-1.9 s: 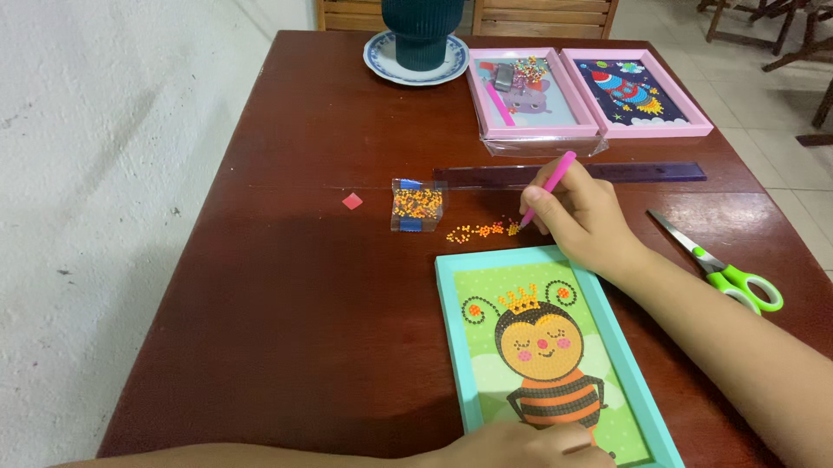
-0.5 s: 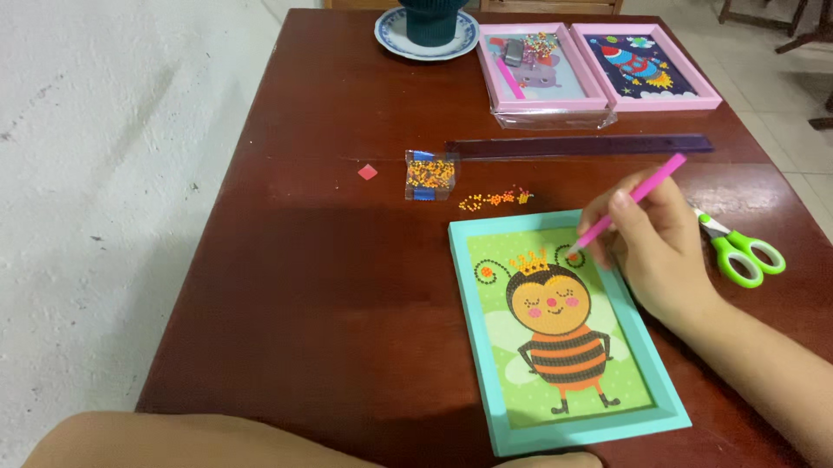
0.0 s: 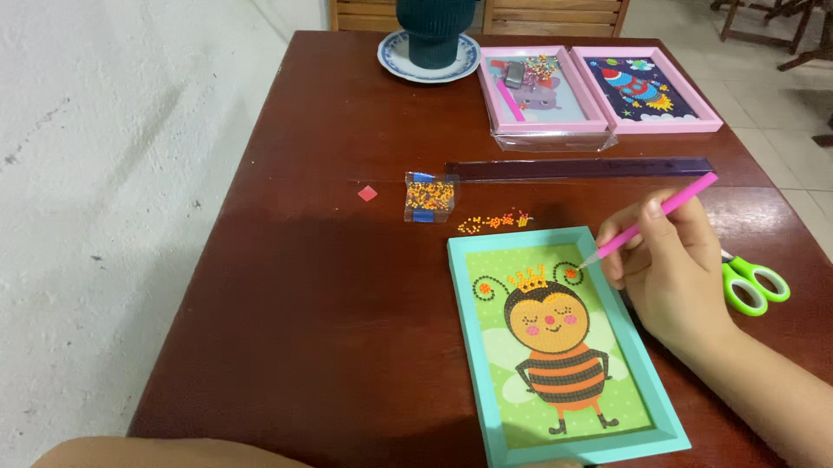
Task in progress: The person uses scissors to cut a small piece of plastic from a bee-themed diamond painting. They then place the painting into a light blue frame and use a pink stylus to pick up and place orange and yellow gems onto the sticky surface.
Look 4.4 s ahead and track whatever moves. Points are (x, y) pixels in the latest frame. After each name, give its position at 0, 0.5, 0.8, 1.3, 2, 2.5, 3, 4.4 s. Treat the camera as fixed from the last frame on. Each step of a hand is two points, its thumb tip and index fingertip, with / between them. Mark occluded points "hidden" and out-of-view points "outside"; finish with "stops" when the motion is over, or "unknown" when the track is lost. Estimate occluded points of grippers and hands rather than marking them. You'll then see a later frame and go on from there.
pink stylus pen: (648, 220) (650, 223) (648, 231) (618, 266) (603, 272) (600, 274) (594, 272) (571, 177)
right hand: (647, 204)/(642, 226) (651, 206)/(646, 218) (637, 222)/(635, 236) (598, 266)/(598, 277) (583, 273)/(587, 283) (580, 274)/(585, 283) (574, 274)/(578, 282) (563, 165)/(562, 177)

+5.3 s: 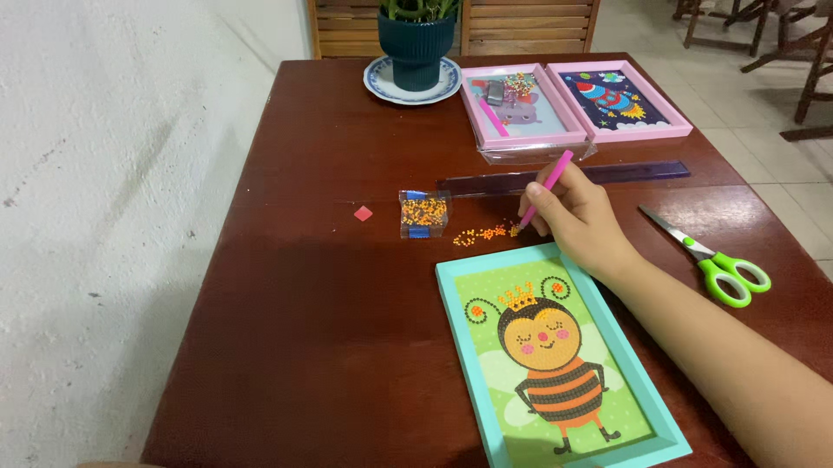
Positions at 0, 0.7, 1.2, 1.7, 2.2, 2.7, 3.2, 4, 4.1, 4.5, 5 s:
pink stylus pen: (544, 191) (551, 194) (592, 233) (591, 277) (581, 282) (578, 283) (574, 283) (547, 191) (546, 191) (539, 198) (537, 199)
left hand: (618, 428)/(604, 444) outside outside outside outside outside outside outside outside stops
right hand: (532, 185)/(533, 194) (540, 186)/(547, 198) (578, 226)/(585, 237) (573, 272)/(581, 286) (559, 282)/(569, 294) (556, 283)/(566, 295) (552, 282)/(563, 295) (531, 182)/(537, 194) (528, 185)/(537, 195) (524, 193)/(536, 204) (521, 194)/(535, 205)

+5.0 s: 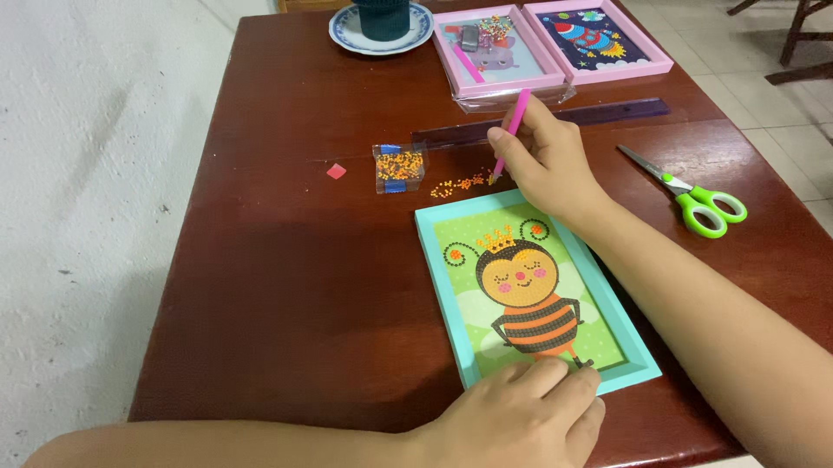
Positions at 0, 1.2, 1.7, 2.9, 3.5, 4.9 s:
pink stylus pen: (510, 135) (523, 124) (572, 194) (557, 208) stops
right hand: (494, 131)/(509, 142) (508, 117)/(517, 129) (558, 184)/(569, 196) (536, 206)/(542, 218) stops

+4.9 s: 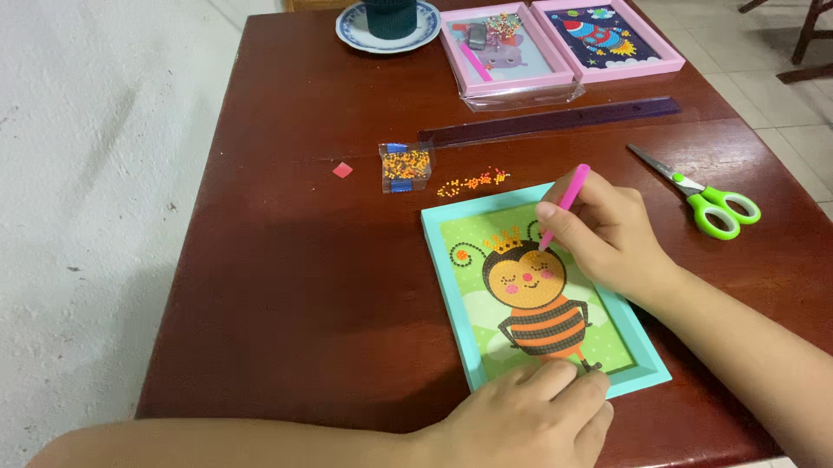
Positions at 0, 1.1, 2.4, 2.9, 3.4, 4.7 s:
pink stylus pen: (562, 209) (560, 208) (524, 134) (521, 135) (541, 122) (592, 221)
left hand: (598, 393)/(588, 394) (597, 391)/(574, 414) (594, 390)/(581, 401) stops
right hand: (542, 206)/(549, 219) (539, 209)/(549, 219) (506, 129)/(524, 136) (502, 133)/(523, 139) (525, 114)/(540, 118) (567, 218)/(582, 223)

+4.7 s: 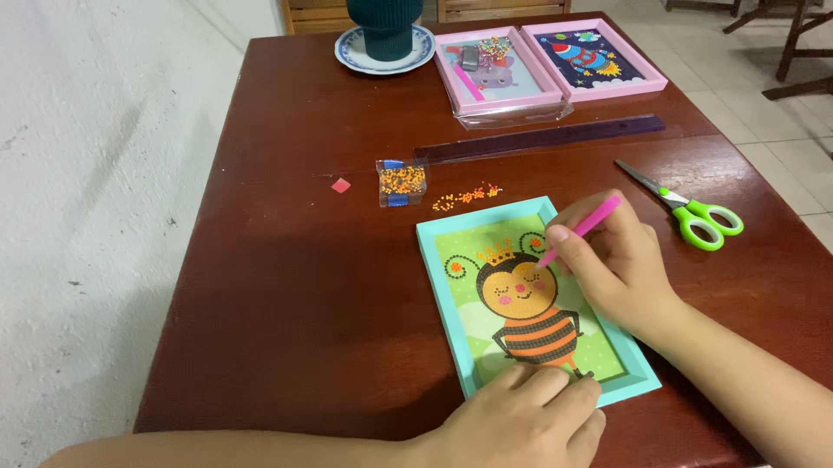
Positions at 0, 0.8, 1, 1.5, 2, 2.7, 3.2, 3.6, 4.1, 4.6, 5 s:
pink stylus pen: (578, 233) (580, 219) (580, 221) (573, 227) (571, 228) (569, 227) (566, 228) (560, 237) (618, 155) (525, 143) (520, 150)
left hand: (591, 397)/(573, 411) (587, 399)/(561, 427) (585, 401)/(560, 435) (585, 398)/(560, 431) (588, 400)/(559, 433) (589, 396)/(566, 424) (586, 397)/(564, 428) (587, 397)/(565, 422) (590, 404)/(570, 421) (594, 399)/(565, 421) (594, 399)/(564, 425)
right hand: (554, 231)/(568, 235) (560, 215)/(572, 222) (559, 217)/(572, 225) (550, 227)/(566, 231) (547, 229)/(563, 233) (546, 227)/(562, 232) (544, 229)/(560, 232) (537, 240)/(549, 243) (615, 132)/(625, 147) (508, 139)/(526, 145) (504, 146)/(520, 151)

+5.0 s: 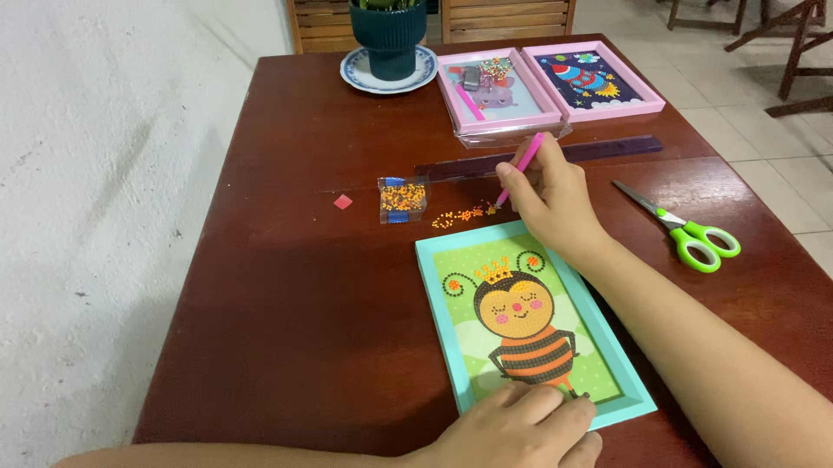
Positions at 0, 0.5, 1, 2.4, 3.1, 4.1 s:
pink stylus pen: (518, 172) (517, 172) (517, 171) (566, 251) stops
left hand: (590, 423)/(559, 449) (584, 422)/(556, 451) (582, 422)/(557, 451) (584, 423)/(563, 443) (588, 423)/(567, 438) (591, 424)/(571, 433)
right hand: (502, 168)/(518, 172) (501, 169)/(518, 175) (501, 169)/(519, 175) (546, 248)/(566, 256) (545, 249)/(563, 255) (540, 248)/(558, 254)

